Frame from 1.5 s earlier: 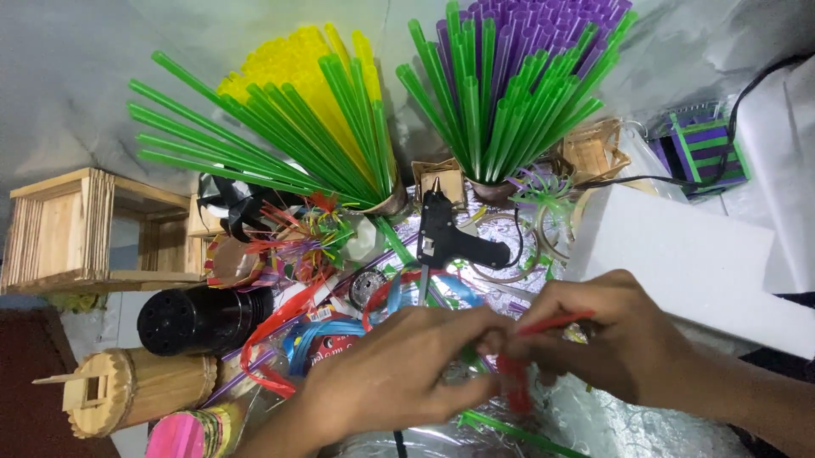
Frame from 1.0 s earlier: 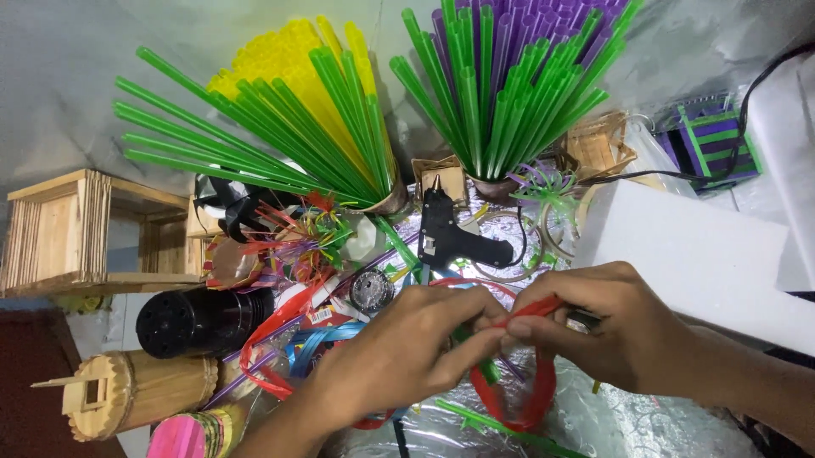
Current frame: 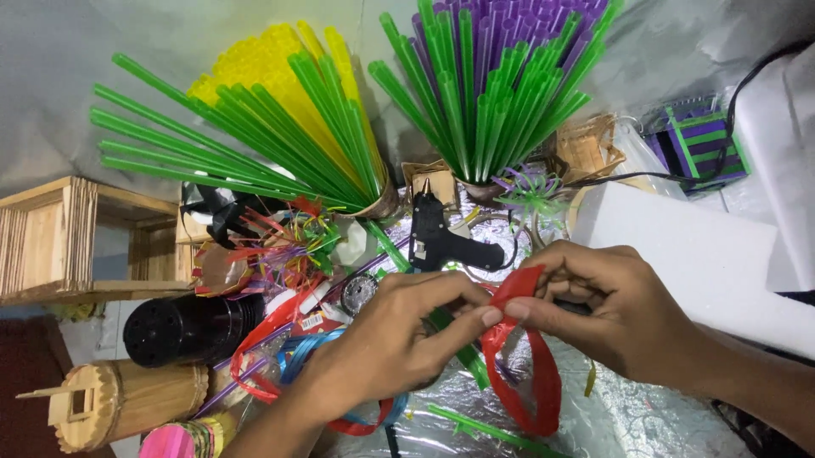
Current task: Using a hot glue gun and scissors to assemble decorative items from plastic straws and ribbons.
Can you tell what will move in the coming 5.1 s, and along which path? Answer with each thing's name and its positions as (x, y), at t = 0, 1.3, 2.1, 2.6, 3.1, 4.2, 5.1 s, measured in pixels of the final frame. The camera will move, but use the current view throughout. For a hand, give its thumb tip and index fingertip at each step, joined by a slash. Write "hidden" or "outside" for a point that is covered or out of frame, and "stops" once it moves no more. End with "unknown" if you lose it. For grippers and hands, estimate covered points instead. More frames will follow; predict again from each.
red ribbon: (516, 333) (526, 336) (541, 337) (542, 330) (527, 338) (523, 333) (499, 350)
left hand: (493, 318)/(497, 316) (507, 316)/(503, 316) (513, 342)/(504, 334) (509, 345)/(520, 296) (499, 336)/(507, 321) (506, 326)/(504, 325) (495, 346)/(488, 335)
right hand: (513, 314)/(500, 288) (512, 344)/(531, 335) (527, 354)/(520, 334) (530, 343)/(519, 322) (519, 358)/(504, 328) (515, 347)/(511, 322) (518, 327)/(512, 321)

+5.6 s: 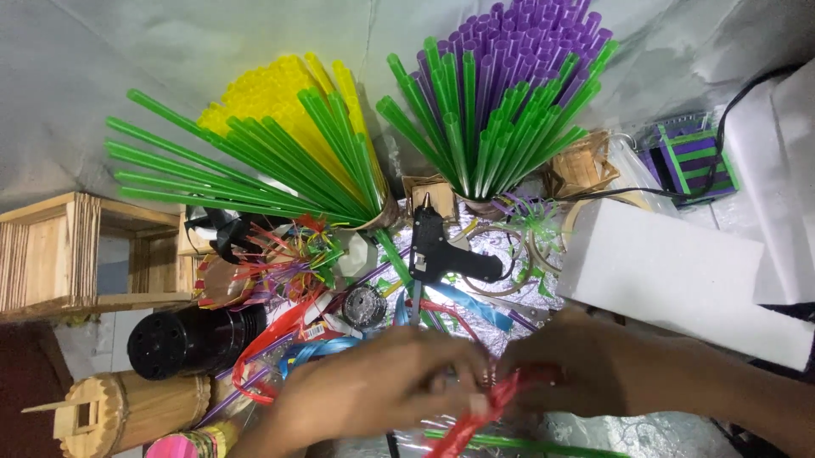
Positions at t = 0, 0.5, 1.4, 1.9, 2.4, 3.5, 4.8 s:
left hand: (478, 396)/(480, 381) (355, 229)/(350, 211) (293, 128)/(269, 122) (287, 132)/(272, 141) (392, 276)/(376, 285) (369, 299)/(382, 282) (482, 363)/(477, 372)
right hand: (512, 413)/(501, 391) (531, 372)/(530, 373) (616, 374)/(562, 332) (614, 367)/(561, 338) (574, 375)/(533, 351) (554, 387)/(534, 363) (547, 372)/(524, 313)

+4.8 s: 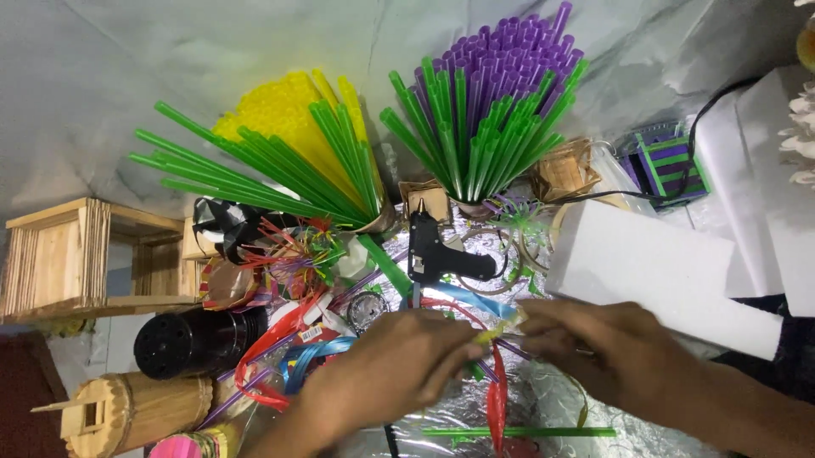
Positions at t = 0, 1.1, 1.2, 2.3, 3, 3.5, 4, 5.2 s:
yellow plastic straw: (486, 336) (428, 299) (424, 299) (436, 280) (442, 279) (447, 278) (454, 281) (456, 275)
black-handled scissors: hidden (552, 354) (550, 352) (522, 324) (506, 326) (506, 328) (505, 331) (506, 324)
left hand: (476, 352)/(472, 362) (430, 285)/(460, 264) (427, 288)/(457, 265) (426, 304)/(453, 251) (434, 304)/(457, 255) (439, 302)/(463, 257) (442, 306)/(467, 259) (444, 304)/(460, 239)
right hand: (537, 361)/(515, 307) (600, 390)/(547, 338) (587, 389)/(536, 336) (561, 364)/(519, 315) (542, 378)/(502, 321) (542, 374)/(506, 318) (538, 374)/(498, 325) (533, 367)/(503, 303)

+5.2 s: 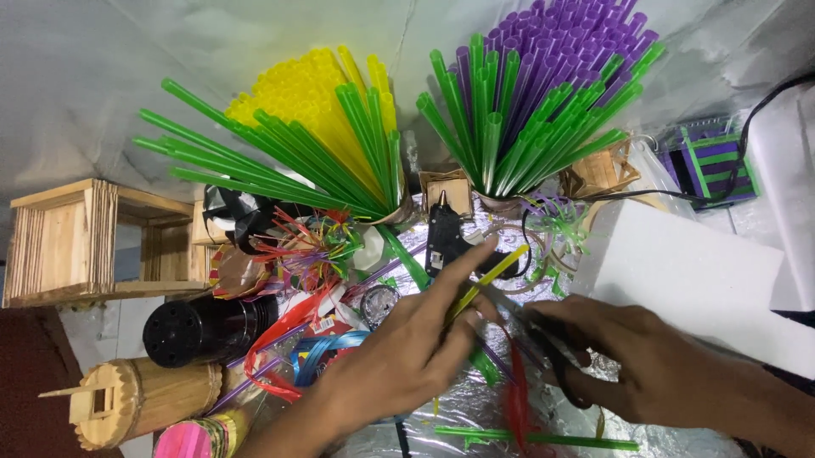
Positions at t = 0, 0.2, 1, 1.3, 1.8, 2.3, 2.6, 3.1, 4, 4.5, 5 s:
yellow plastic straw: (486, 280) (497, 272) (501, 270) (498, 268) (492, 283) (486, 275) (494, 276) (497, 273) (491, 272) (489, 270) (487, 283)
black-handled scissors: (537, 333) (535, 325) (528, 335) (528, 333) (525, 344) (526, 322) (529, 338) (523, 333) (519, 342) (527, 334) (523, 343)
left hand: (472, 311)/(492, 241) (468, 308)/(474, 225) (469, 306)/(456, 214) (468, 308)/(476, 231) (469, 306)/(472, 303) (463, 309)/(451, 239) (467, 311)/(459, 236) (465, 315)/(455, 227) (474, 314)/(488, 264) (457, 326)/(472, 240) (465, 307)/(473, 307)
right hand: (558, 376)/(530, 308) (560, 382)/(529, 312) (553, 386)/(521, 325) (554, 383)/(525, 320) (546, 387)/(517, 328) (553, 374)/(529, 311) (547, 389)/(520, 324) (546, 383)/(517, 325) (540, 382)/(501, 331) (550, 381)/(523, 316) (540, 379)/(508, 325)

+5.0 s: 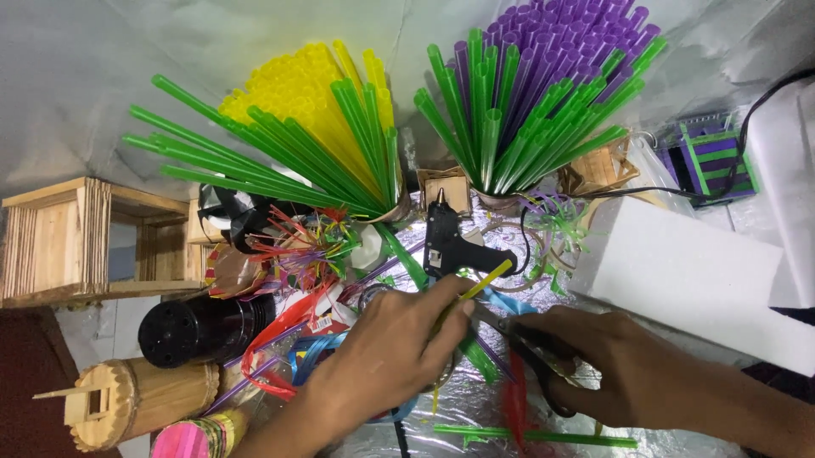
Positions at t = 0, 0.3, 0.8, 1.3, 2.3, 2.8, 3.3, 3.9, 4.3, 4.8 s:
yellow plastic straw: (485, 281) (491, 279) (484, 279) (492, 276) (493, 274) (503, 275) (462, 265) (484, 309) (500, 339) (489, 328)
black-handled scissors: (521, 341) (522, 344) (519, 342) (522, 339) (521, 340) (523, 343) (551, 369) (529, 357) (548, 345) (553, 331)
left hand: (463, 306)/(471, 305) (468, 302)/(478, 301) (457, 319)/(481, 287) (451, 316)/(490, 273) (463, 317)/(494, 273) (482, 298)/(497, 301) (436, 295)/(436, 311) (475, 350)/(467, 364) (482, 351)/(487, 325) (478, 333)/(494, 315)
right hand: (538, 376)/(507, 323) (541, 379)/(506, 328) (540, 378)/(508, 327) (543, 373)/(507, 325) (542, 376)/(505, 328) (542, 377)/(509, 322) (588, 414)/(534, 360) (522, 358)/(504, 337) (510, 357)/(510, 334) (512, 353)/(521, 323)

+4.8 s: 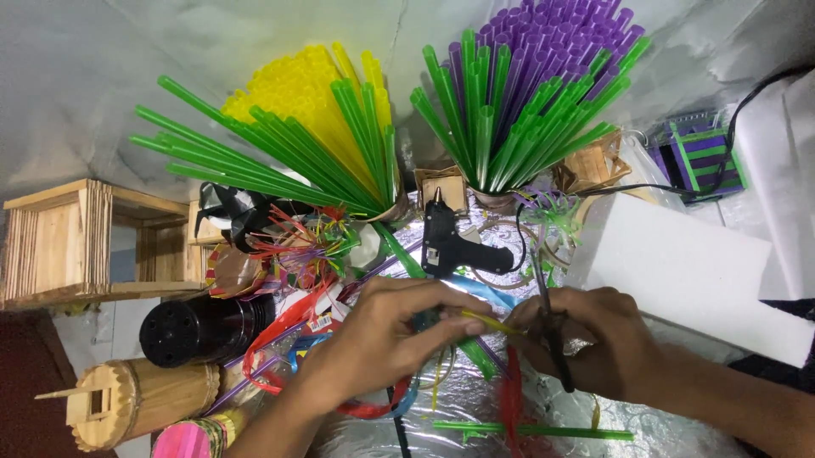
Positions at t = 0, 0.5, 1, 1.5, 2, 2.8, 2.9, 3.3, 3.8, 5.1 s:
yellow plastic straw: (488, 322) (414, 259) (411, 258) (444, 273) (447, 269) (444, 267) (444, 267) (444, 268) (454, 274) (466, 283)
black-handled scissors: (550, 324) (556, 365) (545, 368) (543, 365) (541, 359) (537, 356) stops
left hand: (477, 327)/(492, 309) (402, 254)/(427, 249) (397, 250)/(425, 244) (436, 267)/(459, 265) (449, 272)/(462, 256) (446, 272)/(459, 254) (445, 270)/(459, 251) (424, 259)/(423, 231) (440, 268)/(440, 239) (449, 276)/(453, 251)
right hand: (511, 347)/(519, 317) (544, 438)/(555, 398) (556, 444)/(546, 403) (539, 434)/(547, 394) (537, 420)/(542, 385) (527, 413)/(544, 379) (525, 412)/(544, 379) (527, 415)/(542, 378) (526, 415)/(542, 381) (527, 413)/(535, 378)

